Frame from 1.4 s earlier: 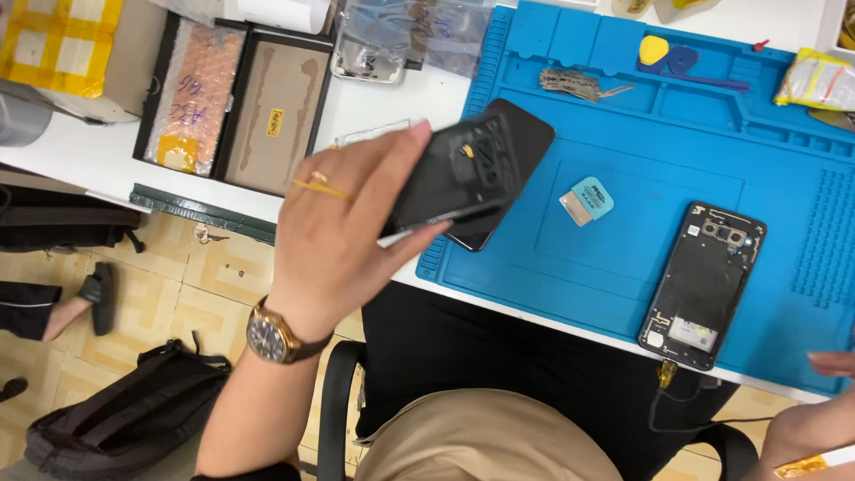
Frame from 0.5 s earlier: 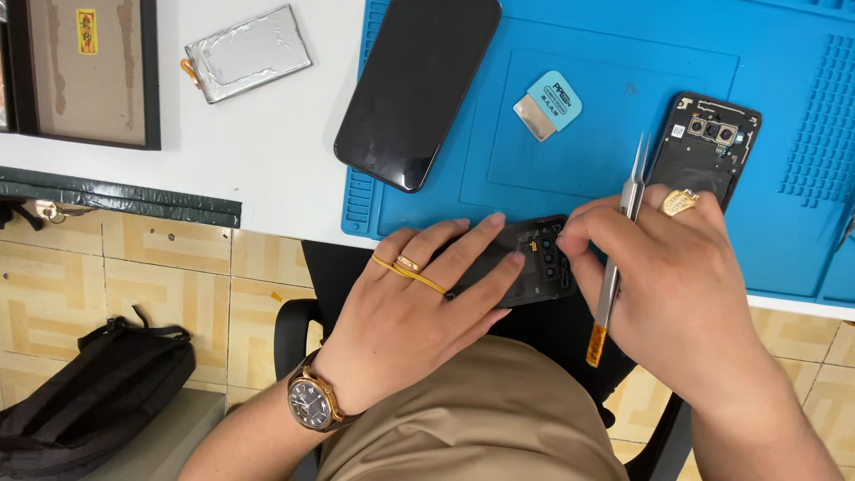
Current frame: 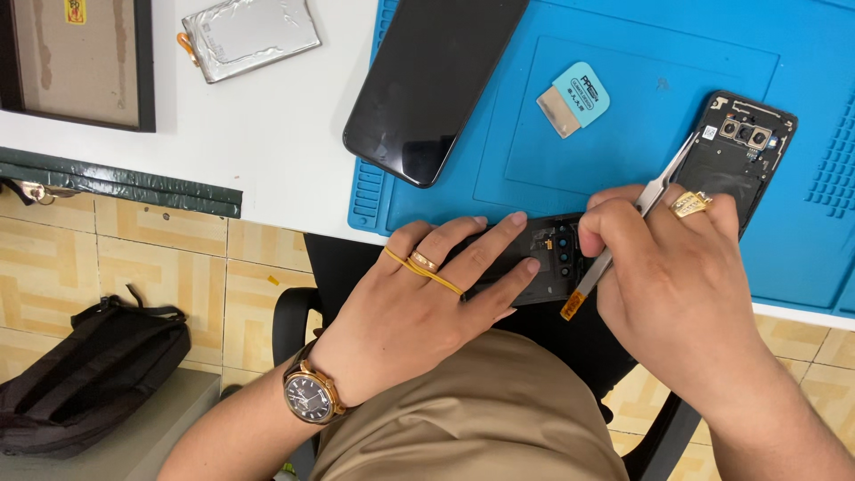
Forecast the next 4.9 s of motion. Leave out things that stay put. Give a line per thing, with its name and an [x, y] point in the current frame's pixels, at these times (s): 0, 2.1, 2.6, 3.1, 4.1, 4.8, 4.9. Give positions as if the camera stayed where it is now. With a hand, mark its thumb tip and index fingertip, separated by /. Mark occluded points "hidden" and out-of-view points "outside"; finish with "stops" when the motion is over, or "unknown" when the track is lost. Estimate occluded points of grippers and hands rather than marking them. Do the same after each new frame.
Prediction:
black phone back cover: [516, 263] [656, 345] [658, 340] [561, 253] [537, 238] stops
metal tweezers with orange taped end: [632, 222] hidden hidden outside outside stops
left hand: [517, 305]/[534, 268] [616, 394]/[606, 434] [638, 407]/[589, 428] [574, 320]/[544, 271] [449, 295]/[420, 213] unknown

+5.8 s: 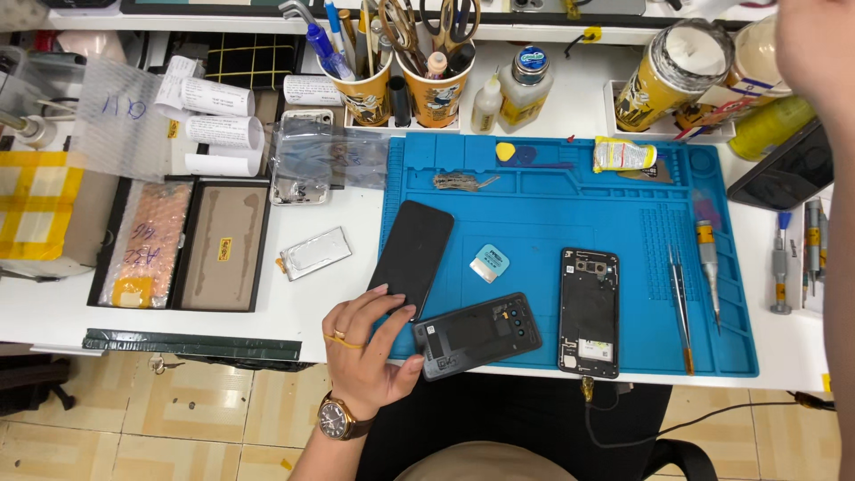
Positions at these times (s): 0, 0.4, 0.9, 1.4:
white cleaning cloth: hidden [520, 470] outside outside
left hand: [417, 366]/[414, 318] [509, 457]/[508, 453] outside outside
right hand: [776, 18]/[778, 20] outside outside outside

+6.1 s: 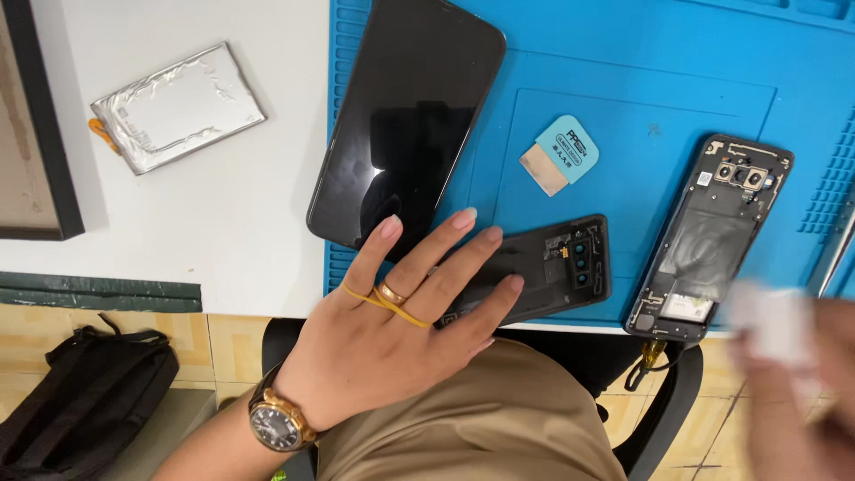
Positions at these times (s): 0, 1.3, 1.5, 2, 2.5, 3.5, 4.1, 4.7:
black phone back cover: [514, 277] [523, 297] stops
white cleaning cloth: [775, 325] [560, 323] [558, 319] [555, 317] [554, 332] [554, 333] [556, 334] [548, 315]
left hand: [502, 322]/[511, 291] [522, 351]/[522, 284] [528, 353]/[523, 283] [527, 355]/[522, 283] [531, 359]/[523, 285] [527, 350]/[521, 285] [525, 350]/[524, 287] [531, 361]/[522, 287]
right hand: [746, 349]/[753, 328] [566, 337]/[574, 329] [568, 330]/[573, 322] [577, 337]/[573, 323] [577, 357]/[574, 336] [587, 363]/[573, 334] [585, 358]/[578, 335] [574, 342]/[566, 323]

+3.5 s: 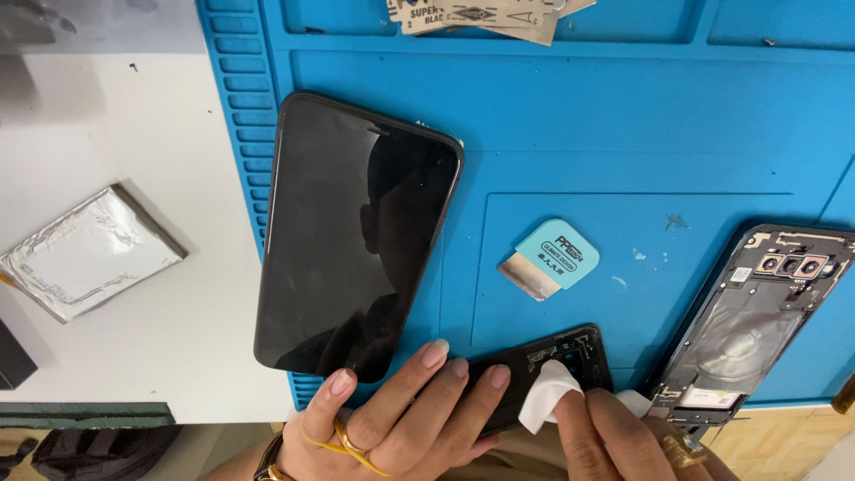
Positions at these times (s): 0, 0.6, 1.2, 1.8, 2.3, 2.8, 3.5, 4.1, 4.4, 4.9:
black phone back cover: [505, 386] [507, 386] [506, 386] [505, 385] [505, 384] [503, 381] [507, 383] [499, 386] [505, 414] outside
white cleaning cloth: [548, 393] [552, 397] [544, 387] [547, 391] [558, 398] [561, 397] [552, 386] outside outside outside
left hand: [507, 447]/[499, 375] [506, 445]/[503, 376] [512, 458]/[501, 376] [511, 458]/[500, 380] [515, 462]/[502, 382] [517, 454]/[497, 383] [514, 460]/[498, 379] [492, 442]/[494, 391] [487, 439]/[500, 461] outside
right hand: [583, 428]/[568, 398] [581, 422]/[573, 400] [567, 413]/[557, 394] [575, 413]/[556, 394] [556, 441]/[561, 396] [573, 417]/[555, 391] [559, 413]/[552, 385] outside/[760, 460] outside outside

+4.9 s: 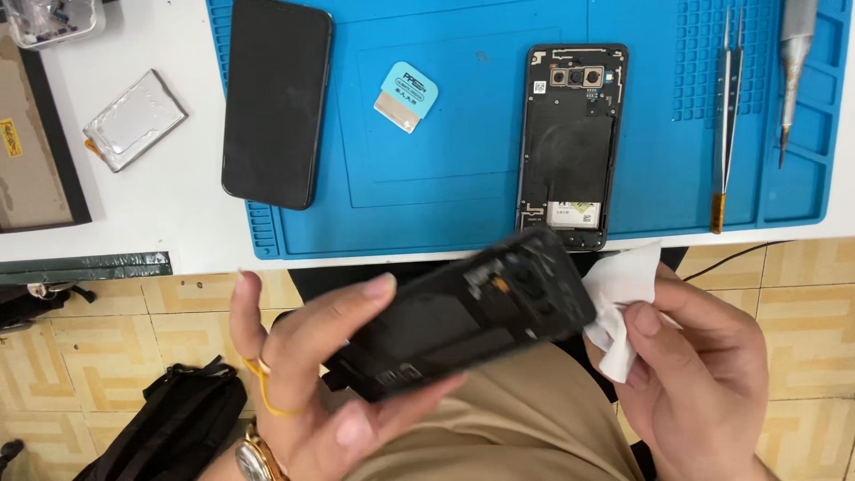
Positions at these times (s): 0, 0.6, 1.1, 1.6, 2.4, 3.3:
black phone back cover: [458, 315] [513, 391] [437, 325] [441, 317] [536, 298] [529, 326]
white cleaning cloth: [619, 307] [604, 448] [618, 383] [837, 128] [837, 92] [837, 92]
left hand: [457, 369]/[361, 417] [489, 433]/[416, 355] [435, 393]/[367, 359] [434, 405]/[391, 306] [473, 303]/[471, 299] [246, 384]/[263, 392]
right hand: [639, 324]/[627, 282] [613, 397]/[581, 417] [632, 398]/[601, 392] [732, 266]/[725, 215] [553, 331]/[558, 366] [555, 350]/[560, 382]

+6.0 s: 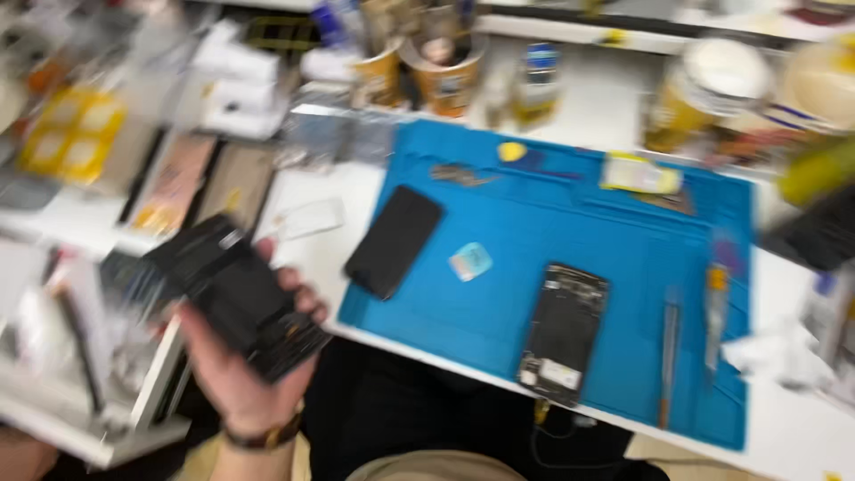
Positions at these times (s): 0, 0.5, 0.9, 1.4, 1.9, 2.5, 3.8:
black phone back cover: [240, 297] [234, 302] [264, 307] [323, 441] outside outside outside
left hand: [166, 331]/[251, 257] [167, 322]/[273, 248] [183, 335]/[317, 251] outside/[406, 407] outside outside outside

